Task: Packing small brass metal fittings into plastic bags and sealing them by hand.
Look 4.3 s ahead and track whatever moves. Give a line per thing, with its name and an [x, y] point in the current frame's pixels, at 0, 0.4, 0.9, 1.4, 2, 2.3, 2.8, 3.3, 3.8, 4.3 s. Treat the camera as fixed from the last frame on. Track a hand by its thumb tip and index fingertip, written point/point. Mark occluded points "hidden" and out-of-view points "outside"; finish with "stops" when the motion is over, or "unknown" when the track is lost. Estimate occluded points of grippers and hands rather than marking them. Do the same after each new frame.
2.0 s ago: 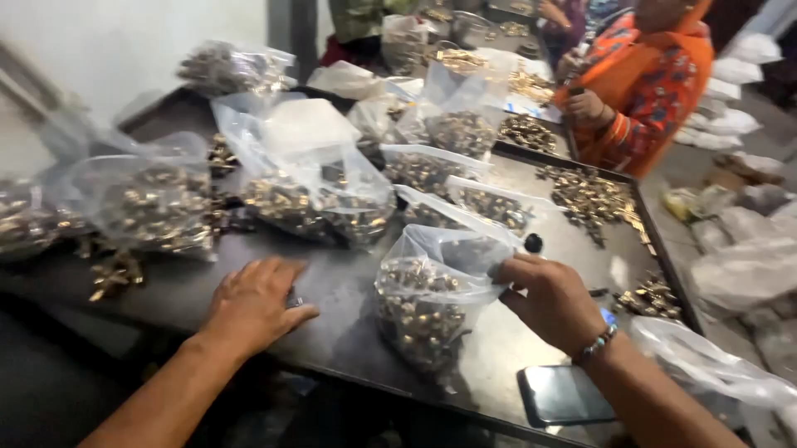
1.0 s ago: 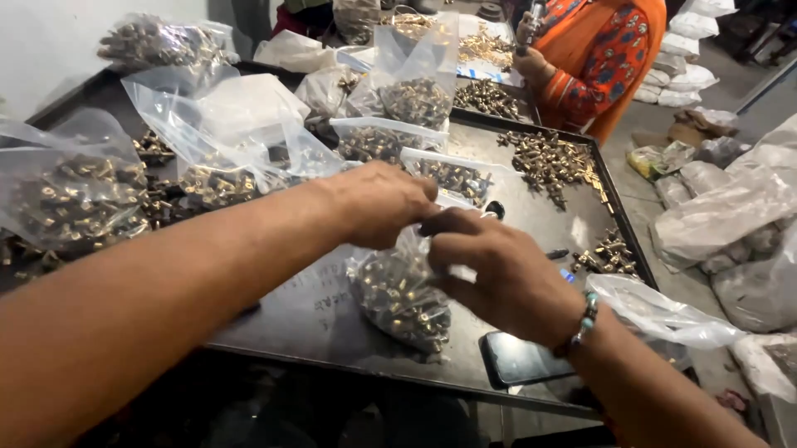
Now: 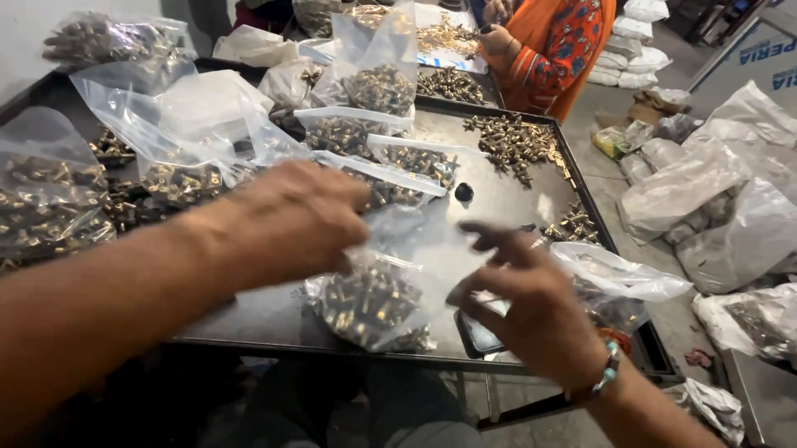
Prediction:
clear plastic bag of brass fittings: [367, 296] [372, 301] [370, 287] [385, 321] [395, 293] [398, 301] [394, 287] [399, 299] [403, 300] [409, 294]
left hand: [335, 263]/[333, 253] [331, 264]/[347, 269] [294, 263]/[307, 245] [281, 382]/[273, 384] [306, 260]/[287, 263] [280, 231]/[281, 240] [227, 196]/[234, 202] [370, 257]/[333, 250] [346, 308]/[332, 296] [374, 312]/[386, 269]
right hand: [451, 322]/[457, 305] [439, 298]/[429, 265] [438, 288]/[439, 278] [489, 405]/[489, 406] [502, 274]/[506, 269] [495, 273]/[499, 263] [487, 250]/[513, 249] [484, 278]/[488, 266] [489, 281]/[492, 269] [491, 282]/[494, 267]

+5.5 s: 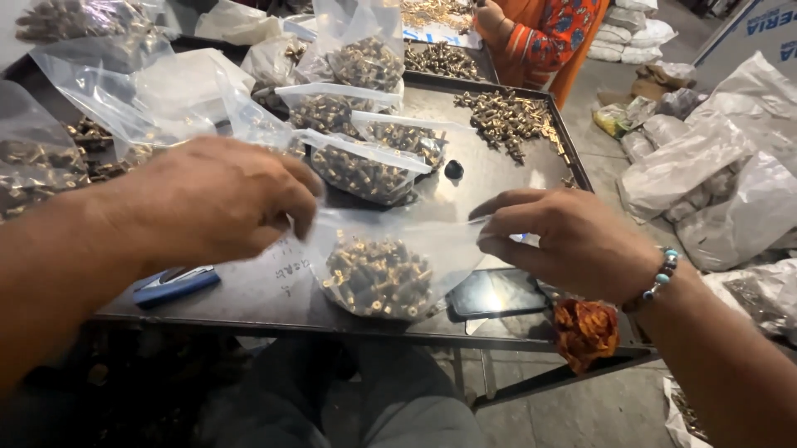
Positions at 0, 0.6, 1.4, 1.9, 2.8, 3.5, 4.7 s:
clear plastic bag of brass fittings: [377, 269] [365, 283] [351, 279] [344, 276] [349, 278] [354, 288] [353, 288]
left hand: [275, 216]/[280, 227] [287, 259]/[264, 240] [278, 254]/[279, 222] [274, 243]/[273, 241] [263, 216]/[260, 219] [284, 221]/[285, 217] [294, 252]/[283, 248]
right hand: [489, 247]/[484, 242] [483, 251]/[486, 246] [447, 266]/[438, 249] [450, 240]/[440, 242] [464, 232]/[455, 230] [447, 246]/[432, 249] [446, 256]/[452, 256]

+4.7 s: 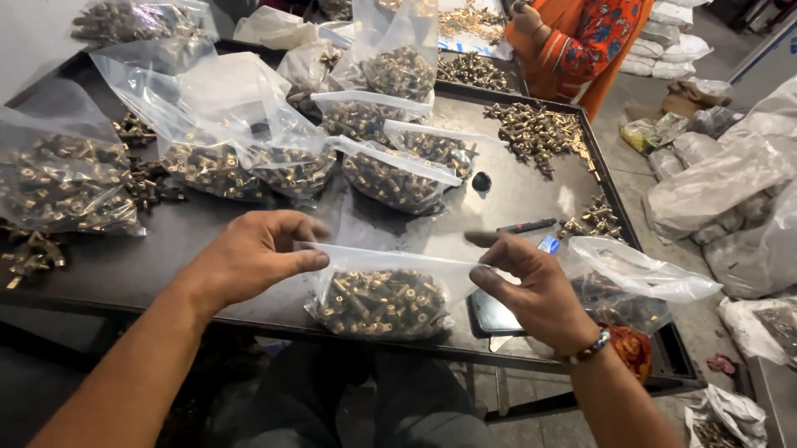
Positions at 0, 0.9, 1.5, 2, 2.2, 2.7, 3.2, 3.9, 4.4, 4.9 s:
clear plastic bag of brass fittings: [380, 299] [377, 298] [382, 308] [394, 314] [398, 321] [351, 314] [346, 313] [349, 317] [368, 317] [404, 323]
blue stapler: [196, 282] [196, 282] [196, 282] [196, 282] [196, 282] [196, 282] [203, 279] [306, 318] [342, 318] [376, 319]
left hand: [324, 259]/[313, 254] [331, 265]/[328, 268] [331, 250]/[327, 236] [358, 310]/[349, 304] [360, 320]/[351, 310] [298, 299]/[307, 291] [226, 294]/[201, 261] [318, 336]/[321, 294] [317, 313]/[316, 300] [385, 319]/[383, 306]
right hand: [475, 272]/[480, 272] [418, 258]/[446, 262] [428, 277]/[436, 277] [430, 293]/[429, 291] [429, 294]/[428, 290] [372, 309]/[379, 303] [368, 305]/[371, 298] [356, 302]/[363, 300] [405, 316]/[410, 306] [427, 316]/[431, 307]

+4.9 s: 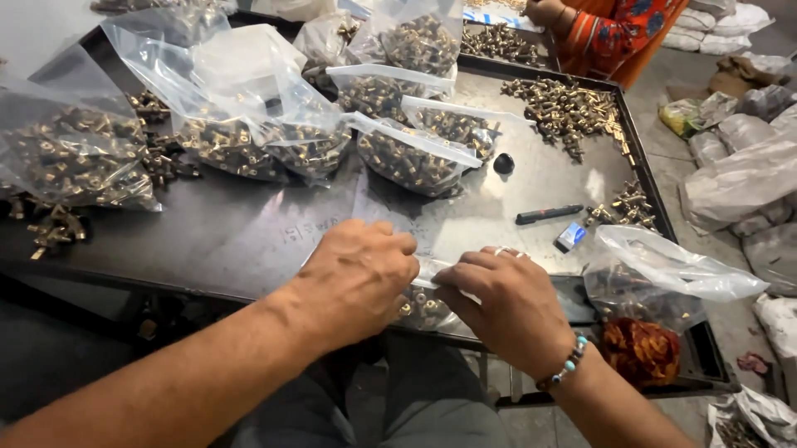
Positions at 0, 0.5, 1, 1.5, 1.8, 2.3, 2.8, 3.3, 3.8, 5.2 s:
clear plastic bag of brass fittings: [417, 301] [432, 296] [445, 298] [380, 271] [415, 290] [376, 222] [371, 164] [376, 167] [371, 165] [372, 178]
clear plastic bag of brass fittings: [309, 147] [309, 147] [309, 147] [309, 147] [309, 147] [309, 147] [309, 147] [309, 147] [284, 140] [378, 278]
blue stapler: [388, 296] [422, 297] [447, 300] [410, 271] [384, 251] [272, 254] [218, 247] [212, 255] stops
left hand: [397, 296]/[396, 282] [415, 315]/[411, 285] [440, 304]/[441, 286] [471, 304]/[469, 288] [395, 267]/[382, 209] [295, 268]/[278, 230] [245, 257]/[218, 223] [275, 146]/[245, 87] [303, 162]/[277, 177] [278, 298]/[275, 283]
right hand: [441, 295]/[446, 286] [486, 301]/[479, 284] [504, 302]/[508, 292] [496, 319]/[515, 289] [412, 333]/[496, 255] [384, 249]/[430, 208] [367, 194]/[419, 170] [374, 200]/[430, 162] [374, 192]/[432, 165] [461, 337]/[461, 319]

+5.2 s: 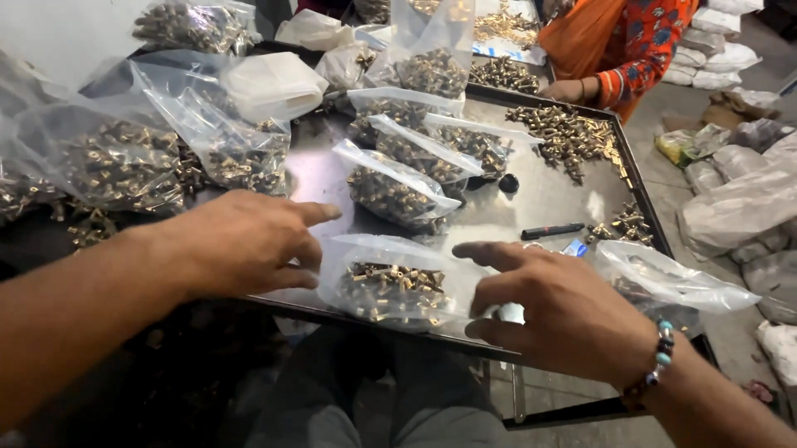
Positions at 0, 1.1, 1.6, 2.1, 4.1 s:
clear plastic bag of brass fittings: [391, 289] [412, 284] [404, 289] [412, 274] [394, 262]
left hand: [309, 293]/[305, 281] [356, 231]/[316, 216] [313, 259]/[338, 246] [359, 279]/[319, 263] [332, 203]/[339, 205]
right hand: [476, 330]/[476, 314] [551, 230]/[549, 235] [504, 255]/[481, 238] [531, 219]/[520, 212] [497, 212]/[486, 206]

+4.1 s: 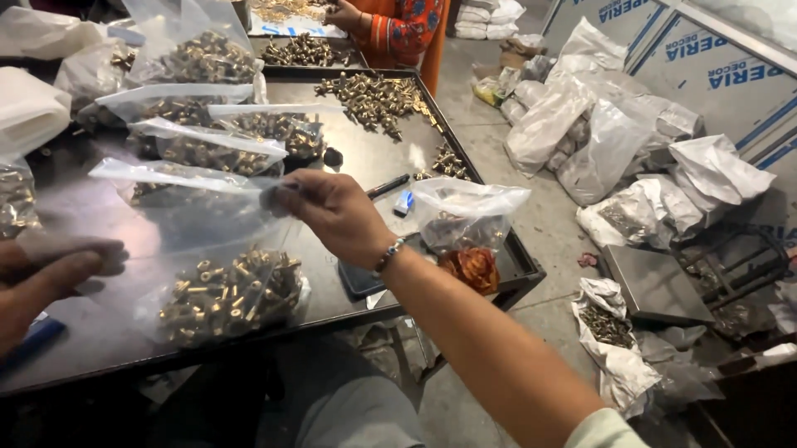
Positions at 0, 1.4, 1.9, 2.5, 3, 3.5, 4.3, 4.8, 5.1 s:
clear plastic bag of brass fittings: [227, 286] [235, 297] [235, 292] [248, 294] [239, 299] [244, 298] [243, 301] [231, 311] [217, 311]
left hand: [91, 249]/[110, 249] [79, 249]/[110, 251] [134, 269]/[142, 255] [172, 277]/[174, 248] [169, 275]/[161, 263] [156, 258]/[168, 259] [214, 279]/[216, 268] [170, 296]/[181, 282] [114, 278]/[143, 269]
right hand: [278, 202]/[269, 199] [301, 222]/[283, 235] [317, 223]/[314, 220] [313, 246]/[290, 221] [275, 260]/[272, 228] [238, 236]/[262, 239] [259, 255]/[264, 254] [232, 281]/[236, 269] [214, 283]/[217, 277]

